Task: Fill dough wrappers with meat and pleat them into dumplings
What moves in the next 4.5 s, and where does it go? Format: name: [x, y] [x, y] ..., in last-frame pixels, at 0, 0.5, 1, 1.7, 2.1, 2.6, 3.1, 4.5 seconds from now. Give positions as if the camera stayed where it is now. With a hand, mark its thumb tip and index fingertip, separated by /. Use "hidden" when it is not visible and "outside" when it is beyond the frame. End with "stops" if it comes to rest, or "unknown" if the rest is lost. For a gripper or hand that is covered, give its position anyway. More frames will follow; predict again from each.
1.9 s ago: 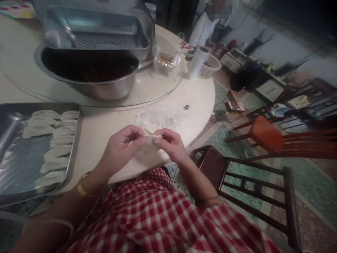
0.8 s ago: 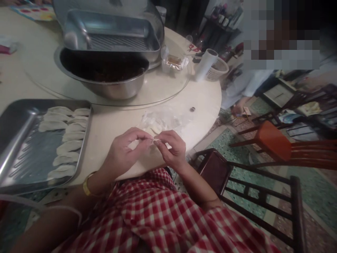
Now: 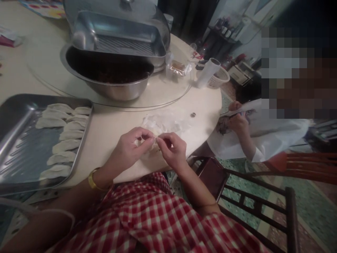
left hand: [152, 139]/[152, 139] [157, 141]/[158, 143] [157, 142]/[156, 141] [156, 142]/[154, 146] [155, 142]/[154, 144] [158, 140]/[157, 142] [157, 141]/[155, 143] [151, 135]/[152, 132]

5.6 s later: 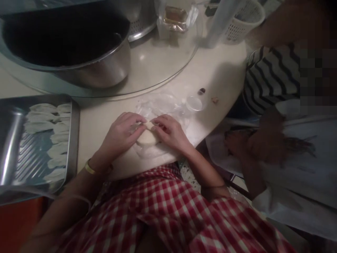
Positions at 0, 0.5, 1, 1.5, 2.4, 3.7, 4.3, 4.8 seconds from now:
round dough wrapper: [148, 134] [149, 134] [149, 134] [147, 134] [150, 131] [125, 121] [123, 120] [132, 122]
left hand: [145, 127]/[146, 124] [145, 125]/[146, 124] [145, 126]/[147, 125] [142, 131]/[142, 130] [144, 132]/[146, 127] [117, 116]/[117, 118] [118, 109]/[124, 110] [132, 124]/[126, 113]
right hand: [153, 127]/[150, 125] [154, 128]/[151, 127] [154, 127]/[152, 126] [151, 133]/[150, 129] [154, 127]/[156, 128] [150, 126]/[150, 121] [160, 117]/[159, 112] [139, 132]/[148, 139]

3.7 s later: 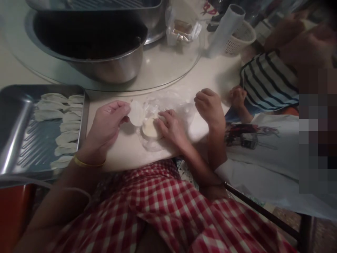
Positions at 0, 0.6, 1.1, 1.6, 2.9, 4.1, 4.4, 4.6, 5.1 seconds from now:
round dough wrapper: [136, 113] [134, 112] [145, 113] [153, 114] [134, 114] outside hidden hidden hidden
left hand: [130, 108]/[130, 110] [131, 101]/[136, 103] [146, 114]/[140, 105] [147, 115]/[144, 102] [133, 111]/[123, 98] outside unknown
right hand: [157, 120]/[156, 117] [169, 111]/[167, 108] [152, 121]/[158, 130] [163, 116]/[166, 122] [178, 124]/[175, 128] [176, 125]/[172, 129] [180, 124]/[176, 124] [181, 125]/[178, 123] [180, 127]/[178, 122]

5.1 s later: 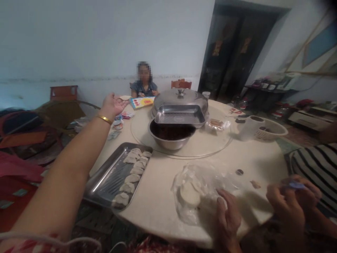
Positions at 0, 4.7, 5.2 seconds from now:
round dough wrapper: hidden [130, 113] [138, 120]

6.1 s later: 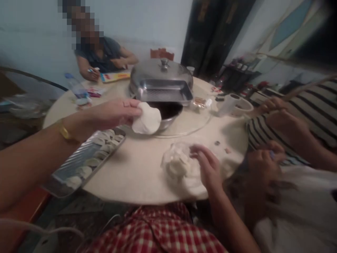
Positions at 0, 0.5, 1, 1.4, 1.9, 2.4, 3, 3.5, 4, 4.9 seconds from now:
round dough wrapper: [147, 119] [190, 156] [169, 154] [172, 150] [191, 168] [178, 169] [168, 151] [166, 148] [164, 152] [163, 153]
left hand: [136, 112]/[144, 117] [170, 150]/[175, 149] [159, 140]/[176, 141] [162, 136]/[178, 137] [186, 160]/[188, 147] [168, 154]/[181, 152] [159, 137]/[175, 138] [165, 140]/[172, 136] [163, 145]/[170, 141] [163, 146]/[170, 142]
right hand: [197, 154]/[192, 151] [190, 150]/[189, 151] [184, 180]/[177, 174] [215, 162]/[210, 157] [201, 156]/[181, 153] [182, 160]/[177, 151] [217, 161]/[213, 152] [206, 132]/[200, 129] [173, 110]/[172, 112] [168, 111]/[165, 111]

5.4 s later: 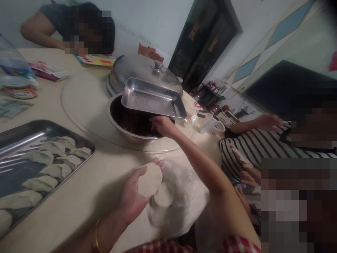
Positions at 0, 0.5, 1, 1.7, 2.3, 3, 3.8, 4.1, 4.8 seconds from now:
round dough wrapper: [150, 180] [148, 178] [147, 176] [146, 175] [143, 169] [145, 169] [146, 172] [147, 173] [156, 178]
metal spoon: [152, 125] [139, 124] [157, 126] [154, 125] [158, 163] [162, 176] [173, 125] hidden hidden
dollop of meat filling: hidden [121, 124] [144, 127] [142, 127] [142, 165] [146, 169] [146, 170] [145, 172] [157, 176]
left hand: [150, 169]/[155, 160] [147, 166]/[154, 158] [144, 163]/[153, 156] [144, 163]/[152, 155] [129, 154]/[148, 150] [148, 163]/[149, 150] [147, 160]/[151, 151] [149, 162]/[152, 152] [154, 163]/[164, 159]
right hand: [154, 122]/[148, 123] [151, 119]/[147, 120] [171, 123]/[166, 124] [170, 119]/[170, 121] [185, 164]/[178, 165] [184, 187]/[173, 186] [178, 123]/[173, 126] [175, 121]/[172, 123] [216, 175]/[210, 168]

